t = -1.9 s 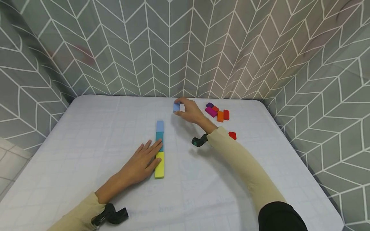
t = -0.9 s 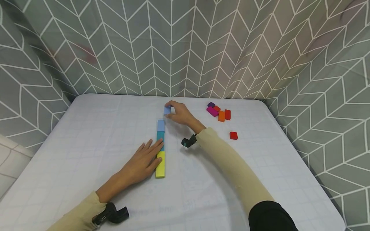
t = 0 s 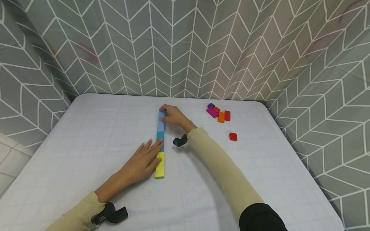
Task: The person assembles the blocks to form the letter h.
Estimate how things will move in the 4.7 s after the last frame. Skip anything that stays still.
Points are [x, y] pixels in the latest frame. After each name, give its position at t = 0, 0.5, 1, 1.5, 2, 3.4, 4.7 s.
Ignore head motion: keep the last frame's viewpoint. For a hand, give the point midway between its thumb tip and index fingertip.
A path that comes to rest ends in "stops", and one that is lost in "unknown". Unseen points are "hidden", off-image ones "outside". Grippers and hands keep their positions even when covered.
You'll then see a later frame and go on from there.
right hand: [158, 114] [159, 115] [166, 111] [185, 109] [201, 109] [224, 109] [227, 116]

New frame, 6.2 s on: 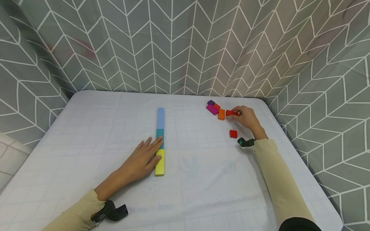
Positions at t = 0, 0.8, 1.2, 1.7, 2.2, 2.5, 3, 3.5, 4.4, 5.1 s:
long red block: [232, 114] [225, 112] [217, 113] [208, 115] [202, 117] [198, 118] [192, 121] [187, 124] [178, 129] [173, 132]
right hand: [231, 114] [223, 113] [215, 114] [206, 117] [199, 118] [195, 120] [189, 123] [184, 125] [175, 130] [170, 133]

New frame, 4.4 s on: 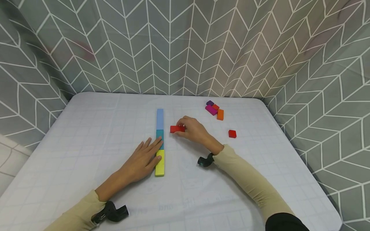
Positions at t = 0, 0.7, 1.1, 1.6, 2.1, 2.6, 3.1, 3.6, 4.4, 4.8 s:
long red block: [177, 129] [172, 132] stops
right hand: [175, 131] [169, 134] [167, 134] [167, 134] [179, 127] [208, 115] [218, 113] stops

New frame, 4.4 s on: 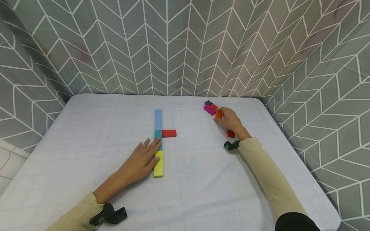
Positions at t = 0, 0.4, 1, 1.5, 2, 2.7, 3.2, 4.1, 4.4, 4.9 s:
red cube: [231, 133] [231, 133] [231, 133] [231, 133] [231, 133] [230, 130] [225, 127] [215, 123] [211, 123] [205, 124]
right hand: [216, 115] [218, 115] [220, 115] [226, 126] [229, 133] [229, 131] [225, 127] [214, 124] [210, 124] [203, 125]

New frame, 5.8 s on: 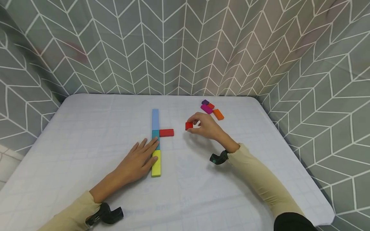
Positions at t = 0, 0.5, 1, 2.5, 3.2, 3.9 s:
red cube: [189, 126] [184, 128] [179, 129] [177, 133] stops
right hand: [186, 127] [181, 129] [177, 130] [179, 130] [195, 120] [208, 110]

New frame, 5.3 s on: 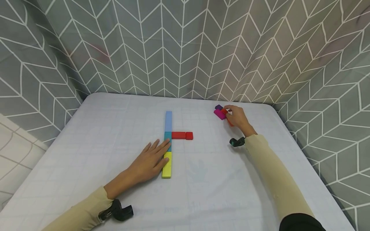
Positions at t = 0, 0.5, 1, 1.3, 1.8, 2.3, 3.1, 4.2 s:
small red-orange block: [224, 111] [225, 111] [226, 112] [226, 112] [226, 111] [226, 112] [223, 114] [219, 117]
right hand: [225, 111] [225, 112] [225, 114] [225, 113] [226, 112] [226, 113] [224, 114] [218, 118]

